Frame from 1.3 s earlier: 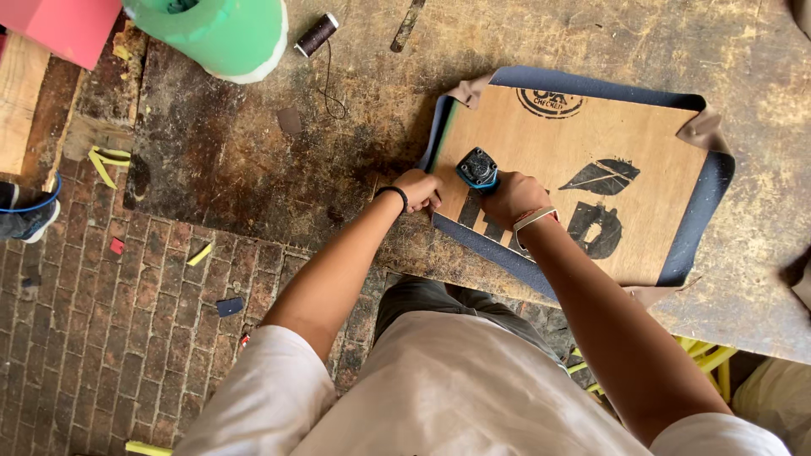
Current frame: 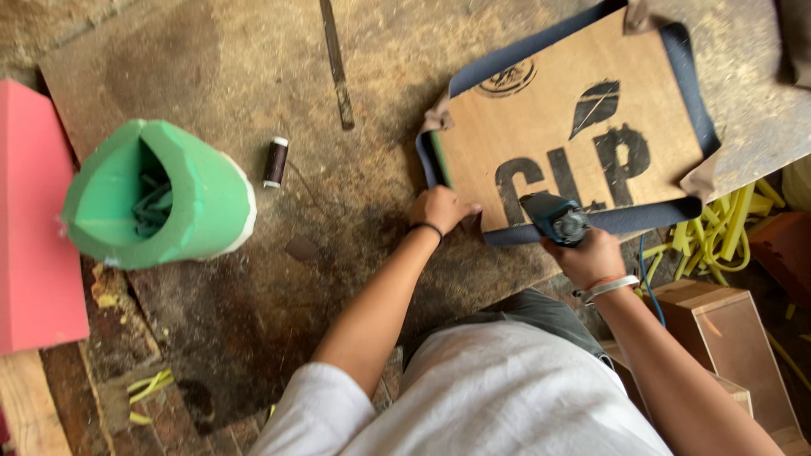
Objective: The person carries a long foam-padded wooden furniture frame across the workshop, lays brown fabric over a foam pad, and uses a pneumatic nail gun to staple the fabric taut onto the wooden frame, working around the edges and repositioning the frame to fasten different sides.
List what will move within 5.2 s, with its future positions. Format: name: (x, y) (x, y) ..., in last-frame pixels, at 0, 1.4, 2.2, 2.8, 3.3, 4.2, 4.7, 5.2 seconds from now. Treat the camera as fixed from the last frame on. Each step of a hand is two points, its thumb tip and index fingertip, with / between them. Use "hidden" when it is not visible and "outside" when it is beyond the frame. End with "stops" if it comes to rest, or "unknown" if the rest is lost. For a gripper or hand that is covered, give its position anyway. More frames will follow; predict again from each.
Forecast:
fabric-covered plywood panel: (566, 127) (403, 180) (387, 187) (399, 181) (404, 184) (443, 174) (408, 151) (391, 168)
blue pneumatic staple gun: (560, 222) (496, 147) (497, 141) (498, 139) (515, 3) (465, 113) (497, 138) (559, 187)
left hand: (477, 207)/(450, 216) (395, 155)/(271, 51) (308, 8)/(314, 3) (348, 18)/outside (345, 41)/outside (365, 273)/(296, 161) (361, 234)/(326, 230) (378, 238)/(283, 186)
right hand: (545, 242)/(566, 243) (454, 143)/(435, 117) (342, 3)/(354, 45) (507, 169)/(501, 135) (495, 60)/(469, 22) (471, 135)/(461, 98) (350, 190)/(352, 198) (357, 192)/(372, 210)

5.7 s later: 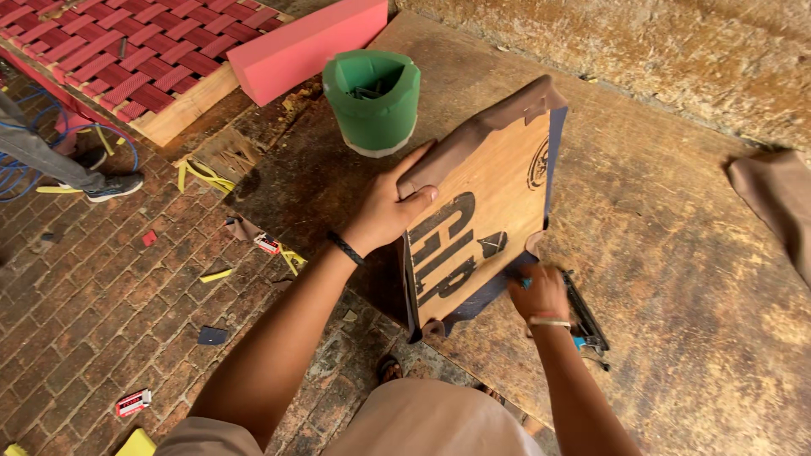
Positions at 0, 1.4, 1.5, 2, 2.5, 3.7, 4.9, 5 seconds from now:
fabric-covered plywood panel: (479, 213) (501, 233) (500, 227) (490, 222) (488, 225) (504, 234) (507, 200) (526, 183)
blue pneumatic staple gun: (561, 308) (574, 245) (570, 240) (564, 222) (597, 211) (560, 245) (595, 333) (595, 333)
left hand: (438, 190)/(434, 139) (502, 129)/(535, 122) (521, 113)/(555, 117) (505, 163)/(521, 110) (502, 164)/(544, 102) (513, 146)/(539, 134) (448, 250)/(432, 232) (466, 201)/(466, 160)
right hand: (507, 285)/(525, 272) (554, 272)/(558, 235) (557, 265)/(560, 240) (543, 248)/(538, 214) (571, 237)/(573, 196) (548, 276)/(548, 242) (570, 276)/(607, 239) (586, 209)/(682, 161)

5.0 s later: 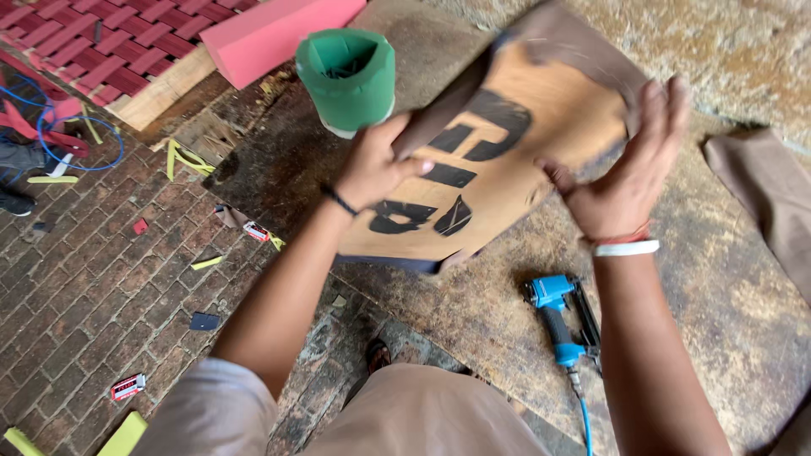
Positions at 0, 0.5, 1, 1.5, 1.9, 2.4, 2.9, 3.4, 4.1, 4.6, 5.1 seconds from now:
fabric-covered plywood panel: (488, 152) (398, 178) (402, 211) (452, 239) (432, 231) (438, 228) (456, 237) (456, 231) (454, 223) (520, 172) (488, 155)
blue pneumatic staple gun: (564, 317) (564, 317) (564, 317) (564, 317) (564, 317) (564, 317) (556, 314) (656, 188) (584, 242) (559, 308) (559, 308)
left hand: (430, 171)/(430, 130) (323, 59)/outside (387, 146)/(374, 138) (499, 191)/(510, 175) (526, 94)/(523, 133) (536, 132)/(533, 117) (545, 138)/(548, 91) (550, 142)/(548, 94) (505, 191)/(513, 105) (514, 134)/(507, 95) (418, 231)/(423, 154)
right hand: (549, 178)/(637, 124) (513, 212)/(513, 193) (479, 257)/(492, 247) (571, 99)/(547, 132) (555, 135)/(537, 142) (535, 145)/(513, 159) (535, 321)/(559, 303) (598, 200)/(600, 184) (556, 252)/(564, 245) (511, 228)/(488, 213) (443, 225)/(430, 212)

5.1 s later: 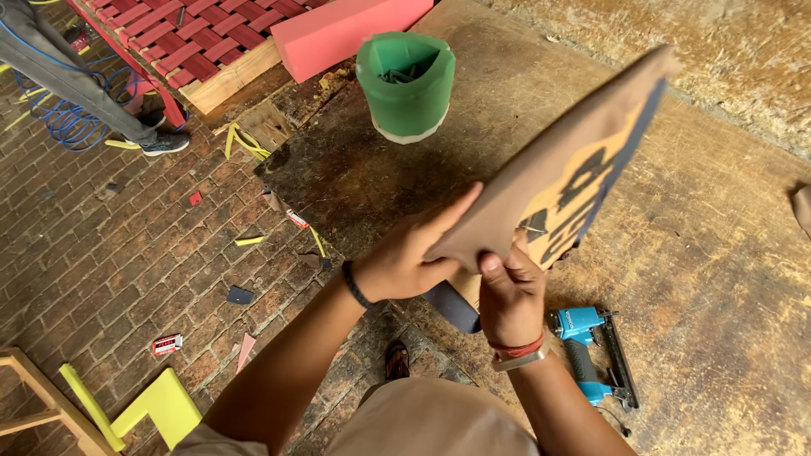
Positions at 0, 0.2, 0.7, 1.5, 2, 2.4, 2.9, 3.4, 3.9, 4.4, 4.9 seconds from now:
fabric-covered plywood panel: (547, 190) (562, 189) (569, 217) (579, 206) (606, 231) (611, 257) (548, 222) (563, 227) (562, 231) (552, 230) (596, 227)
blue pneumatic staple gun: (593, 352) (593, 352) (601, 349) (562, 323) (612, 351) (618, 375) (598, 362) (588, 356) (747, 251) (706, 250) (581, 316)
left hand: (462, 258)/(477, 182) (479, 270)/(479, 187) (491, 263)/(490, 218) (485, 262)/(491, 192) (554, 258)/(576, 207) (663, 209)/(663, 159) (643, 174)/(678, 106) (614, 176)/(696, 96) (616, 181)/(677, 96) (597, 198)/(664, 93) (553, 227)/(582, 169)
right hand: (489, 256)/(476, 240) (498, 258)/(487, 251) (553, 339)/(593, 331) (533, 338)/(550, 299) (588, 322)/(607, 309) (742, 179)/(689, 184) (671, 173)/(646, 163) (555, 368)/(584, 351) (692, 252)/(706, 235) (659, 247)/(672, 234) (549, 327)/(559, 319)

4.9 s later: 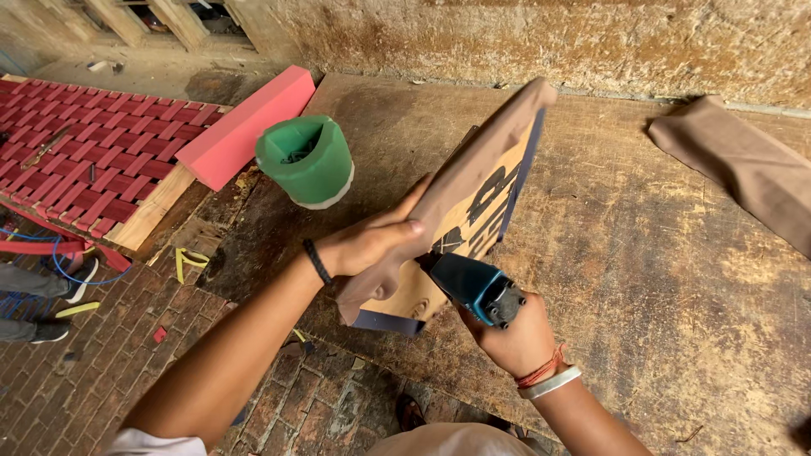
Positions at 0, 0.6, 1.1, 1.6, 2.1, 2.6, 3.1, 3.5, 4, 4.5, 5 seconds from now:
fabric-covered plywood panel: (456, 215) (437, 184) (422, 174) (428, 172) (415, 168) (435, 184) (458, 242) (447, 241) (456, 249) stops
blue pneumatic staple gun: (474, 291) (508, 234) (432, 205) (394, 237) (452, 248) (536, 304) (536, 304) (536, 304) (536, 304) (550, 317) (390, 301)
left hand: (421, 228)/(429, 175) (415, 190)/(428, 121) (389, 186)/(407, 113) (416, 141)/(415, 110) (396, 156)/(387, 127) (366, 265)/(361, 248) (390, 271)/(400, 247) (386, 237)/(396, 220) (386, 257)/(397, 224) (380, 265)/(390, 227) (390, 275)/(403, 225)
right hand: (459, 312)/(469, 302) (491, 244)/(499, 222) (427, 217)/(441, 213) (397, 253)/(417, 251) (449, 258)/(470, 260) (524, 255)/(552, 221) (399, 249)/(390, 212) (399, 250)/(392, 245) (464, 287)/(459, 277) (538, 331)/(566, 318) (402, 338)/(416, 308)

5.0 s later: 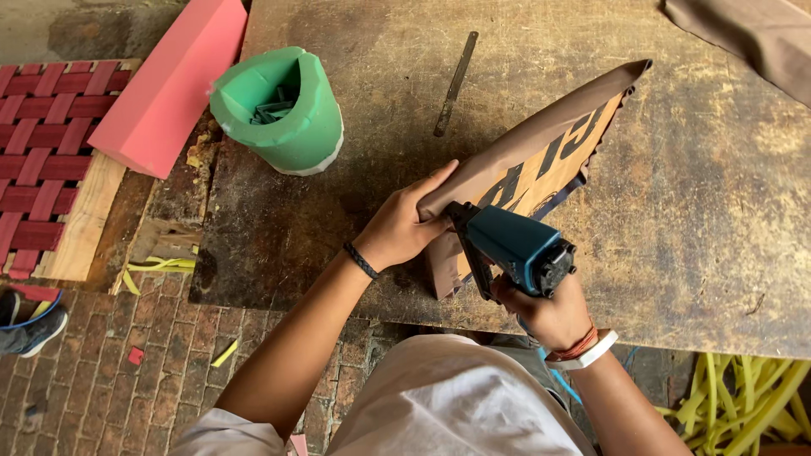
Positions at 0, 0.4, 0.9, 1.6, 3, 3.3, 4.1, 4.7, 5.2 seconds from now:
fabric-covered plywood panel: (526, 171) (529, 180) (519, 184) (470, 210) (484, 228) (507, 217) (490, 228) (497, 225) (494, 223)
blue pneumatic staple gun: (509, 253) (511, 265) (616, 251) (615, 256) (647, 159) (633, 188) (636, 174) (580, 224) (606, 194)
left hand: (449, 222)/(454, 159) (453, 229)/(460, 162) (490, 150)/(508, 145) (565, 112)/(568, 118) (573, 145)/(570, 128) (579, 130)/(577, 124) (559, 179)/(587, 118) (531, 180)/(542, 143) (524, 193)/(557, 130)
right hand: (494, 288)/(496, 252) (502, 296)/(509, 269) (582, 252)/(610, 229) (558, 137)/(572, 123) (625, 168)/(629, 165) (613, 198)/(618, 177) (618, 190)/(626, 179) (565, 240)/(571, 226) (590, 212)/(602, 210)

